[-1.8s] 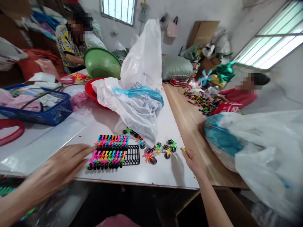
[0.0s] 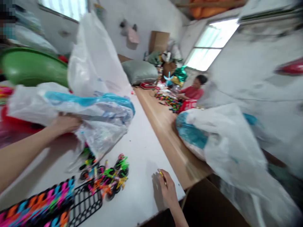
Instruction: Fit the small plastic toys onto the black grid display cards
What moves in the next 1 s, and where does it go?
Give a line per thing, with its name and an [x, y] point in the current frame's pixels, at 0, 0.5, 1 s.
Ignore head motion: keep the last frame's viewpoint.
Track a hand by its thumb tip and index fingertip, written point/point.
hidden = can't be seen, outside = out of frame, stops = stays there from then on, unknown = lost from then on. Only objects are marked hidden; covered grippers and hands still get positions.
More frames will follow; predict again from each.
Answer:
white and blue plastic bag: [90, 110] [105, 118] [105, 118]
right hand: [161, 174]/[159, 169] [207, 168]/[203, 164] [141, 195]/[137, 187]

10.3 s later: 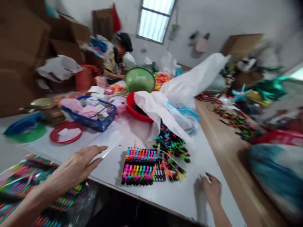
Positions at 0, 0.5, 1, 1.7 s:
left hand: [102, 160]/[108, 151] [183, 151]/[197, 148] [163, 114]/[164, 114] [164, 133]/[169, 127]
right hand: [204, 173]/[205, 172] [207, 141]/[208, 140] [181, 122]/[180, 120] [184, 165]/[182, 160]

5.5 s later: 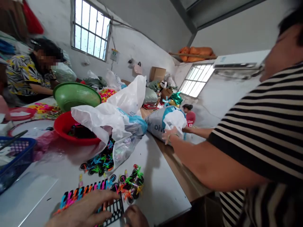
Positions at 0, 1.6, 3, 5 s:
black grid display card with toys: [92, 205] [83, 212] [82, 215] hidden
left hand: [108, 214]/[118, 198] outside outside/[104, 221] unknown

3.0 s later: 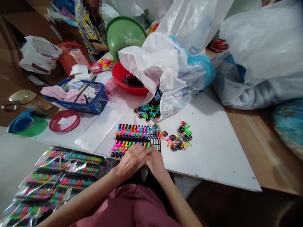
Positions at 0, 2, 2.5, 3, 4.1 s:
black grid display card with toys: [136, 142] hidden hidden hidden [130, 144]
right hand: [149, 155]/[145, 152] outside/[255, 225] outside [255, 216]/[255, 211] [149, 139]/[151, 139]

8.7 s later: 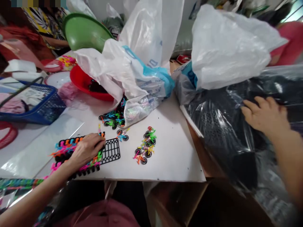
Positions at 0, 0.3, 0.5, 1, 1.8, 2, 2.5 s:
black grid display card with toys: [88, 154] [89, 159] [92, 158] [90, 162] [89, 159] stops
green toy bicycle: [150, 141] [150, 141] [148, 140] [142, 137] [133, 131] [120, 153] [115, 165]
left hand: [106, 142]/[105, 142] [109, 148]/[110, 150] [113, 150]/[113, 151] [109, 154]/[109, 155] [108, 149]/[111, 149] [108, 149]/[111, 149] [108, 147]/[113, 146]
right hand: [246, 110]/[246, 103] [161, 137]/[158, 134] [144, 141]/[143, 141] [153, 132]/[151, 133] [129, 141]/[132, 137] [115, 157]/[115, 156] [111, 167]/[110, 164]

